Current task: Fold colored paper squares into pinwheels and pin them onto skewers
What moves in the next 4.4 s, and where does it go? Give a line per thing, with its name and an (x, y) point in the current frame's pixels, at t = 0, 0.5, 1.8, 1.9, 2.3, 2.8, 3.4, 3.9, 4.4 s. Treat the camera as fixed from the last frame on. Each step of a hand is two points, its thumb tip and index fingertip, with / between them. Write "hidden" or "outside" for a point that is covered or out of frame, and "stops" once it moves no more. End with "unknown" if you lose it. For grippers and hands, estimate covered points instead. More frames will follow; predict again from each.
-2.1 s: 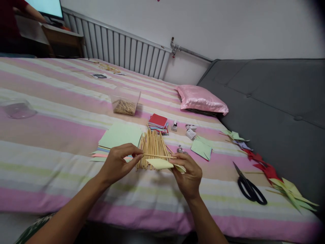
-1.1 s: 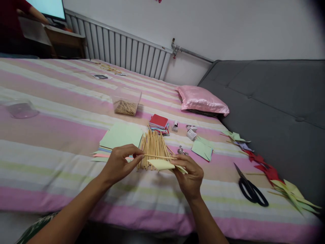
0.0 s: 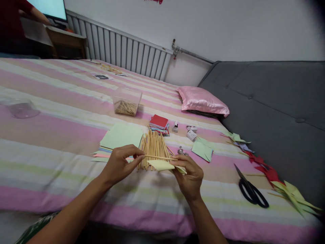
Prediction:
yellow paper pinwheel on a skewer: (168, 165) (168, 164) (171, 162) (171, 162) (170, 162) (173, 156) (169, 153) (169, 147) (170, 150)
left hand: (143, 156)/(146, 157) (143, 156)/(146, 156) (142, 156)/(147, 154) (142, 156)/(147, 154) (143, 157)/(148, 156) (148, 162)/(151, 163) (148, 163)/(151, 166) stops
right hand: (172, 165)/(171, 163) (172, 164)/(173, 163) (175, 162)/(184, 152) (176, 162)/(184, 152) (176, 162)/(180, 160) (174, 157)/(176, 154) (190, 152)/(188, 149) (176, 156)/(178, 152) (187, 152)/(186, 148)

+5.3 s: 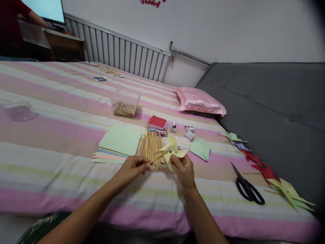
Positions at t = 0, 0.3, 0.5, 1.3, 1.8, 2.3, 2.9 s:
yellow paper pinwheel on a skewer: (170, 151) (175, 153) (175, 152) (173, 150) (173, 151) (169, 144) (166, 140)
left hand: (152, 166)/(154, 166) (157, 170)/(159, 170) (158, 171)/(160, 171) (156, 171)/(158, 171) (157, 171)/(159, 171) (156, 167)/(156, 166) (157, 164)/(156, 165)
right hand: (173, 155)/(174, 152) (174, 154)/(173, 155) (175, 154)/(174, 154) (178, 152)/(177, 150) (184, 150)/(183, 149) (185, 150)/(182, 148) (171, 155)/(169, 160)

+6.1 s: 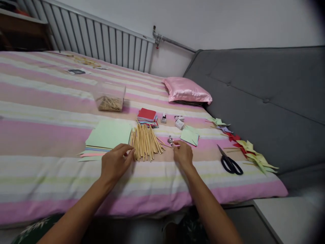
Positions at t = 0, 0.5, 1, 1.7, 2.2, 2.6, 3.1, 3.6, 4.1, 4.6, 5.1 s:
light green paper square with diagonal cuts: (189, 136) (189, 136) (189, 136) (189, 134) (195, 131) (178, 141) (141, 163) (141, 163) (143, 162) stops
left hand: (133, 150)/(133, 150) (115, 153)/(119, 143) (118, 149)/(119, 143) (119, 150)/(115, 143) (121, 142)/(117, 137) (135, 142)/(146, 151) (141, 155)/(144, 152) (139, 155)/(141, 152) (141, 155)/(143, 151) (143, 157)/(145, 154) (144, 159)/(147, 155)
right hand: (175, 147)/(173, 142) (171, 146)/(169, 141) (187, 143)/(189, 136) (190, 142)/(191, 136) (203, 134)/(202, 131) (174, 146)/(171, 145) (155, 159)/(150, 162) (152, 165)/(148, 164) (152, 168)/(148, 167) (149, 165)/(149, 168) (149, 161)/(152, 163)

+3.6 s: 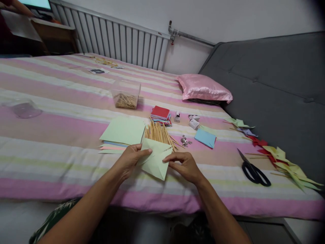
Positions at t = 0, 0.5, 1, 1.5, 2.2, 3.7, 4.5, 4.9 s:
left hand: (155, 151)/(156, 148) (156, 151)/(158, 148) (158, 153)/(160, 151) (160, 155)/(162, 152) (161, 159)/(161, 154) (162, 160)/(159, 161) (154, 151)/(153, 148) (157, 153)/(156, 155)
right hand: (167, 162)/(163, 161) (167, 165)/(162, 164) (164, 162)/(164, 165) (164, 158)/(166, 160) (164, 158)/(167, 160) (163, 158)/(165, 142) (163, 163)/(158, 160) (162, 158)/(162, 159)

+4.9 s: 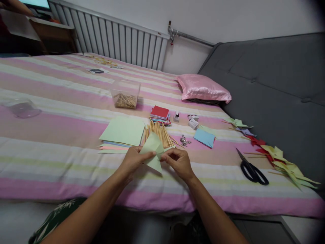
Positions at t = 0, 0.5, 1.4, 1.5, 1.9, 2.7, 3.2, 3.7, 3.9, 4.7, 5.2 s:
light green paper square with diagonal cuts: (154, 153) (156, 154) (157, 156) (157, 156) (159, 156) (159, 160) (160, 165) (161, 167) (161, 167) (158, 157) (158, 157)
left hand: (157, 153)/(156, 154) (159, 154)/(158, 157) (162, 155)/(158, 156) (161, 155)/(158, 156) (161, 156)/(160, 155) (160, 158)/(159, 157) (161, 164)/(159, 167) (163, 165)/(159, 167) (162, 165)/(159, 166) (162, 156)/(160, 155) (161, 155)/(160, 153)
right hand: (161, 157)/(162, 159) (161, 154)/(165, 158) (161, 155)/(168, 158) (161, 155)/(168, 157) (163, 153)/(173, 136) (165, 152)/(165, 147) (164, 158)/(164, 158) (165, 156)/(165, 159) (164, 155)/(165, 158) (162, 155)/(163, 143) (162, 155)/(164, 143)

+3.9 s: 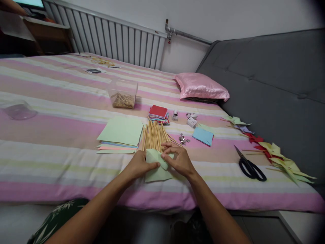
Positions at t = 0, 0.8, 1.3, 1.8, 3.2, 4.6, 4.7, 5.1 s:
light green paper square with diagonal cuts: (159, 166) (156, 156) (156, 156) (148, 149) (153, 149) (159, 159) (158, 162) (158, 164)
left hand: (160, 164)/(157, 165) (160, 155)/(158, 154) (159, 155)/(158, 152) (148, 144)/(147, 141) (156, 150)/(154, 152) (157, 151)/(156, 157) (159, 156)/(156, 161) (159, 162)/(153, 164)
right hand: (162, 155)/(162, 157) (160, 154)/(161, 142) (159, 155)/(162, 142) (160, 157)/(156, 149) (158, 151)/(160, 155) (161, 154)/(160, 149) (160, 156)/(160, 154) (157, 160)/(161, 161)

